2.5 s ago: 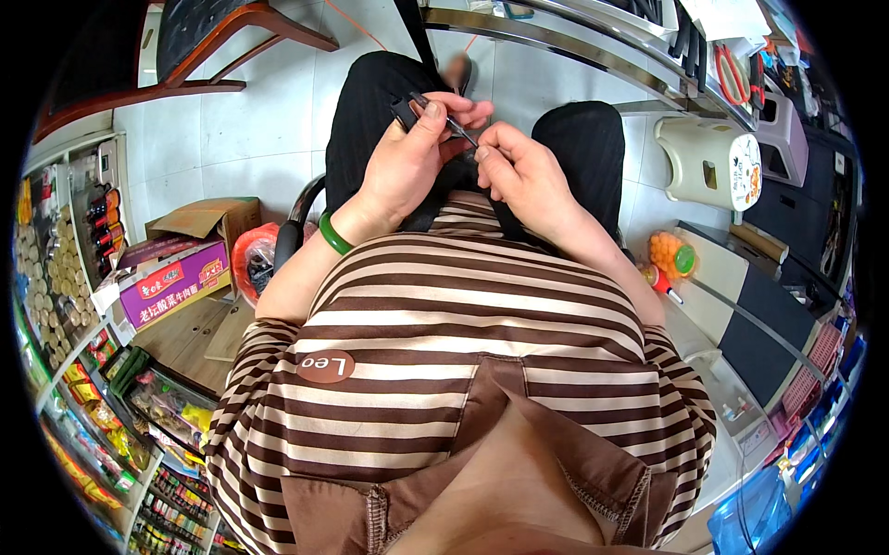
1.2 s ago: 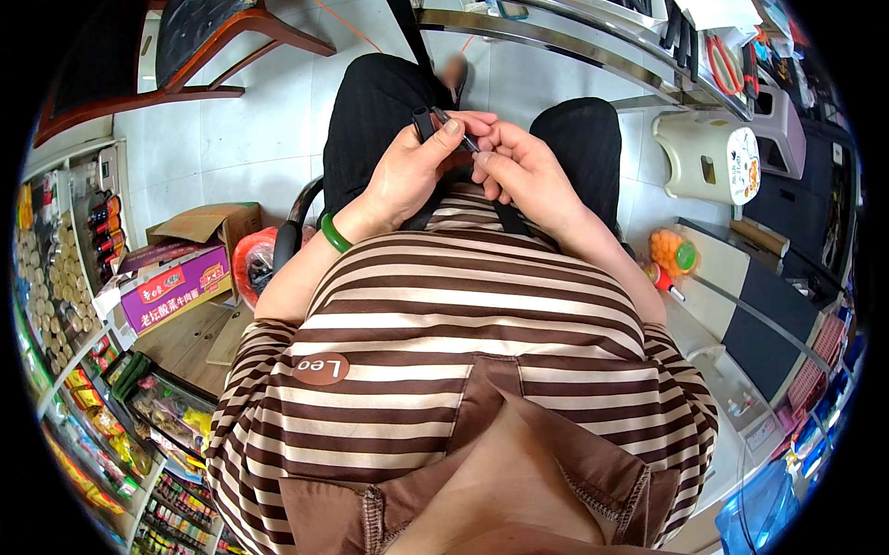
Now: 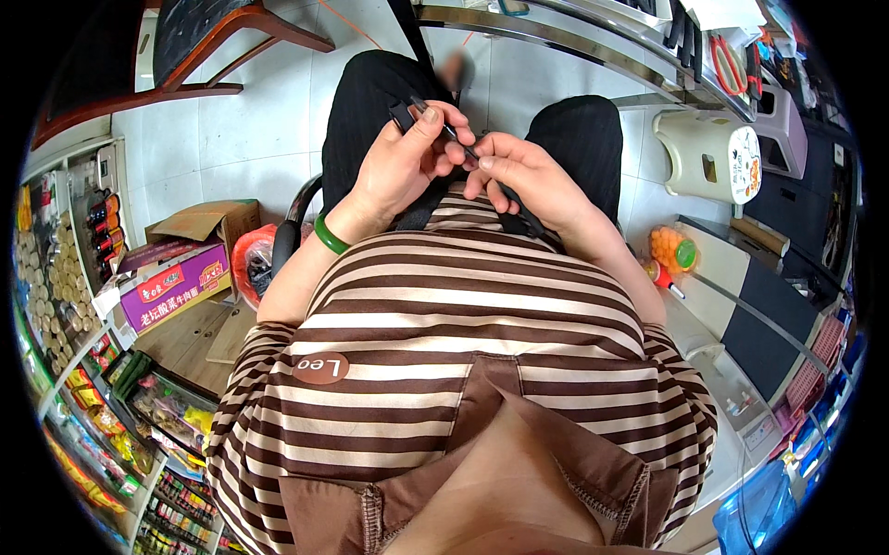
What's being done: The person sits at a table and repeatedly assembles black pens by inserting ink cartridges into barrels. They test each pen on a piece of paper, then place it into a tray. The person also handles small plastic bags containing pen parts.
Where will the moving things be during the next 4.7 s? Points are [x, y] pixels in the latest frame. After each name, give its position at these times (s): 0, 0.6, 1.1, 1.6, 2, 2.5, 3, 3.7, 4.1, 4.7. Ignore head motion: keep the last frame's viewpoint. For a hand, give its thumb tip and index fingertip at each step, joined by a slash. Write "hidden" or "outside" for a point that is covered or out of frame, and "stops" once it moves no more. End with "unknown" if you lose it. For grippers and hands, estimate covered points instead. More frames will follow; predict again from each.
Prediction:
black pen: [469, 155] [465, 142] [465, 141] [464, 139] [465, 140] [468, 146] [488, 166] [491, 173] [455, 133] [448, 127]
black pen cap: [401, 117] [413, 121] [412, 124] [412, 122] [414, 124] [422, 129] [437, 132] [448, 136] [397, 112] [382, 110]
left hand: [431, 108]/[457, 121] [443, 113]/[474, 123] [448, 118]/[473, 130] [445, 115]/[473, 128] [450, 116]/[476, 133] [461, 124]/[480, 136] [471, 133]/[488, 145] [482, 140]/[496, 161] [432, 103]/[456, 109] [407, 93]/[442, 94]
right hand: [484, 157]/[466, 165] [484, 156]/[462, 147] [484, 158]/[475, 167] [483, 157]/[474, 166] [483, 158]/[474, 165] [480, 158]/[476, 165] [496, 133]/[484, 123] [512, 111]/[482, 105] [486, 138]/[482, 110] [487, 150]/[474, 149]

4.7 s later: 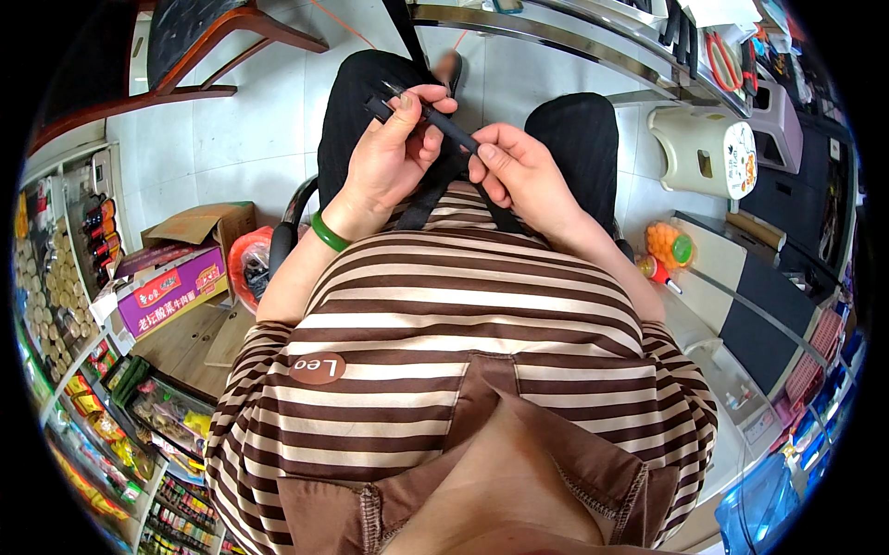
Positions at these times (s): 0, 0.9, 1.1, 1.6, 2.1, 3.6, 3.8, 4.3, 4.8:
black pen: [444, 126] [451, 123] [449, 120] [446, 117] [448, 120] [446, 128] [458, 126] [655, 90] hidden
black pen cap: [378, 110] [381, 110] [379, 110] [374, 109] [377, 112] [380, 110] [384, 106] [439, 125] outside
left hand: [403, 93]/[437, 93] [403, 93]/[445, 92] [404, 93]/[440, 93] [397, 90]/[436, 89] [399, 94]/[440, 91] [415, 95]/[434, 98] [414, 99]/[434, 99] [481, 125]/[500, 111] outside
right hand: [483, 148]/[470, 148] [503, 129]/[478, 147] [491, 127]/[478, 133] [489, 125]/[476, 138] [487, 129]/[477, 147] [467, 155]/[472, 159] [478, 145]/[482, 142] [627, 66]/[612, 69] outside

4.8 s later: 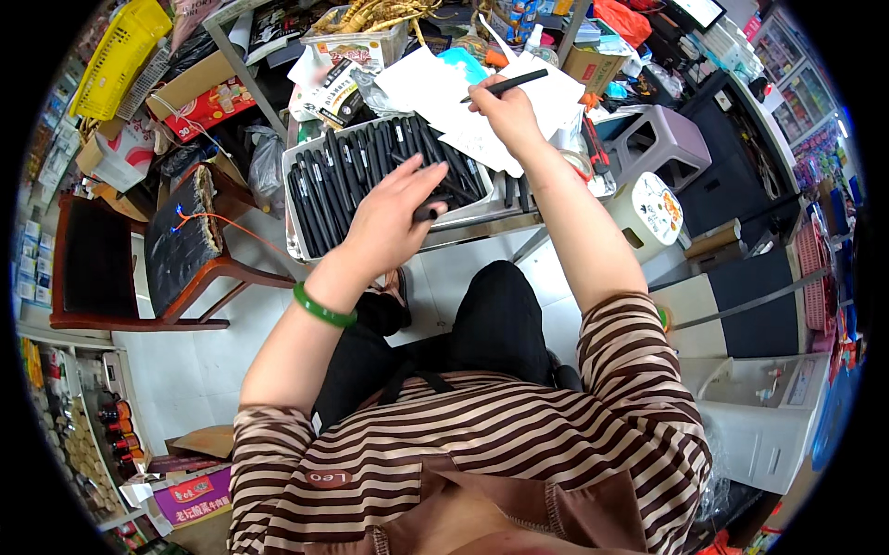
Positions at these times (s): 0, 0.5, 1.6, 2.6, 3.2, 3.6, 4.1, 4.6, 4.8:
black pen: [506, 85] [476, 87] [503, 87] [487, 261] [461, 304] [498, 278] [554, 193] [536, 182] [532, 183]
black pen cap: [425, 214] hidden hidden [432, 269] [432, 324] [459, 281] hidden hidden hidden
left hand: [435, 210]/[444, 170] [458, 170]/[457, 140] [456, 168]/[457, 141] [440, 271]/[445, 258] [449, 325]/[446, 318] [425, 324]/[424, 288] [392, 366]/[389, 346] [383, 355]/[381, 339] [368, 340]/[366, 326]
right hand: [473, 92]/[475, 96] [450, 103]/[458, 106] [480, 102]/[488, 105] [442, 282]/[443, 268] [462, 291]/[467, 300] [513, 272]/[514, 274] [553, 198]/[553, 182] [536, 188]/[539, 172] [525, 181]/[524, 165]

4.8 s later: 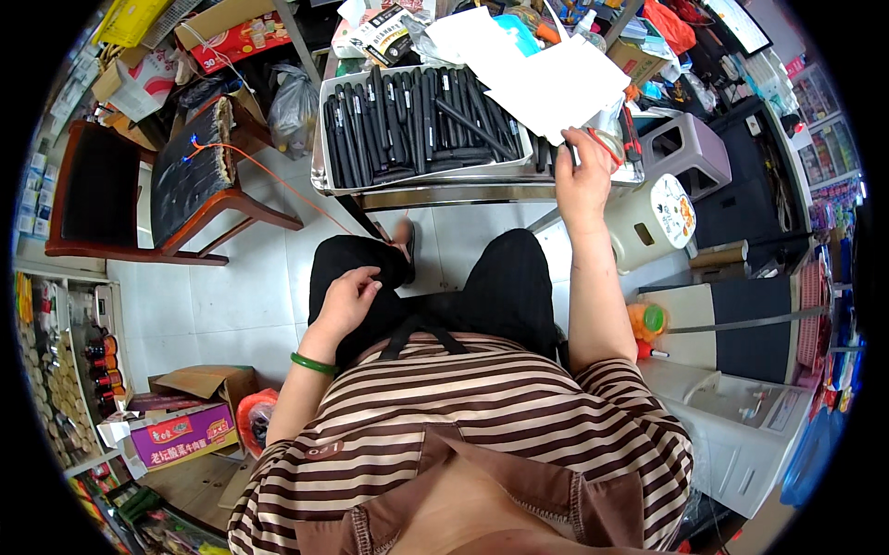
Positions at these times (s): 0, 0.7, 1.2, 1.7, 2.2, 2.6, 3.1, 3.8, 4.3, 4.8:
clear plastic refill bag: [421, 42] [415, 46] [374, 202] [427, 269] [437, 280] [439, 285] [442, 280] [437, 275] [435, 273] [442, 269]
left hand: [377, 286]/[377, 271] [381, 298]/[383, 286] [384, 227]/[397, 214] [417, 302]/[422, 297] [428, 322]/[425, 310] [421, 313]/[421, 307] [423, 310]/[422, 309] [418, 302]/[418, 305] [420, 302]/[422, 297] [426, 303]/[429, 300]
right hand: [564, 149]/[566, 134] [438, 88]/[432, 60] [411, 303]/[398, 285] [450, 272]/[455, 236] [461, 273]/[455, 260] [477, 269]/[468, 270] [479, 270]/[469, 270] [472, 274]/[465, 269] [468, 261]/[464, 259] [474, 255]/[473, 254]

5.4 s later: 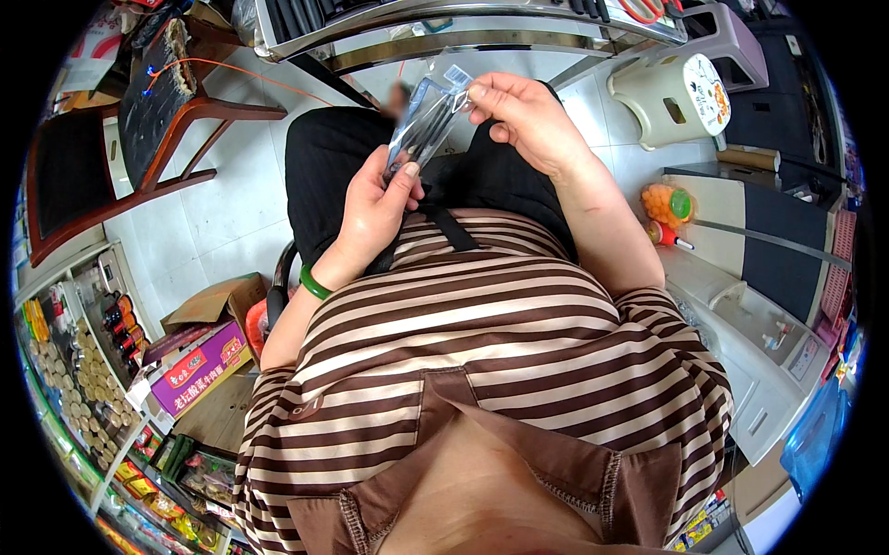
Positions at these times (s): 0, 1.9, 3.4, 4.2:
clear plastic refill bag: [428, 118] [381, 125] [386, 121] [383, 117]
thin black ink refill: [444, 118] outside outside outside
left hand: [416, 168]/[416, 165] [377, 158]/[378, 162] [380, 154]/[382, 158] [377, 150]/[379, 156]
right hand: [475, 91]/[465, 97] outside outside outside

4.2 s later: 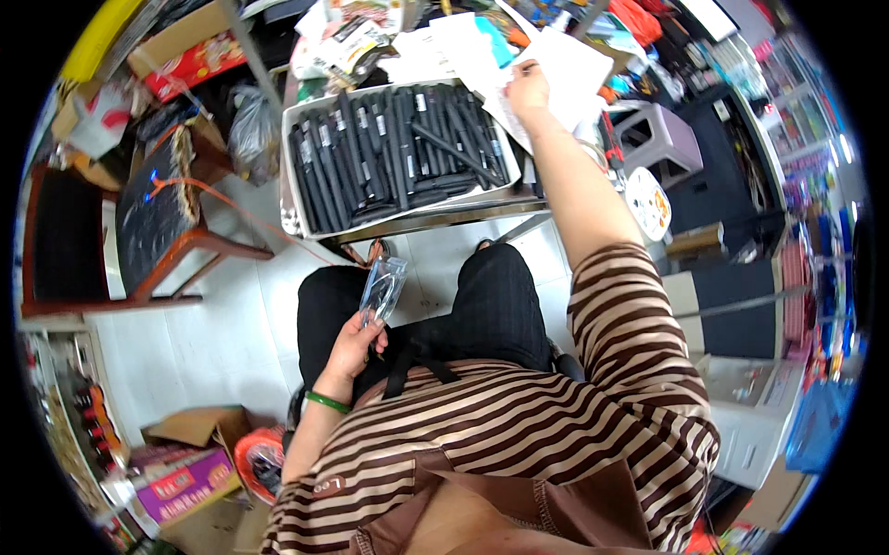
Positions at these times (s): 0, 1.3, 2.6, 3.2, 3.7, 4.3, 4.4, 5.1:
clear plastic refill bag: [383, 289] [381, 276] [391, 308] [338, 141] [390, 43] [390, 43] [390, 43] hidden
thin black ink refill: [525, 69] [403, 264] [445, 275] [458, 298] [457, 302] [454, 304] [455, 302] [472, 329]
black capped pen: hidden hidden hidden hidden [344, 138] [345, 125] [348, 126] [408, 275]
left hand: [382, 320]/[383, 325] [385, 314]/[387, 314] [386, 329]/[385, 330] [340, 193]/[339, 180] [311, 35]/[306, 32] [374, 158]/[346, 149] [381, 166]/[353, 161] [415, 304]/[417, 296]
right hand: [513, 69]/[517, 69] [418, 262]/[410, 253] [476, 238]/[470, 242] [453, 254]/[450, 261] [448, 257]/[445, 264] [444, 258]/[441, 264] [444, 257]/[441, 262] [427, 275]/[427, 284]

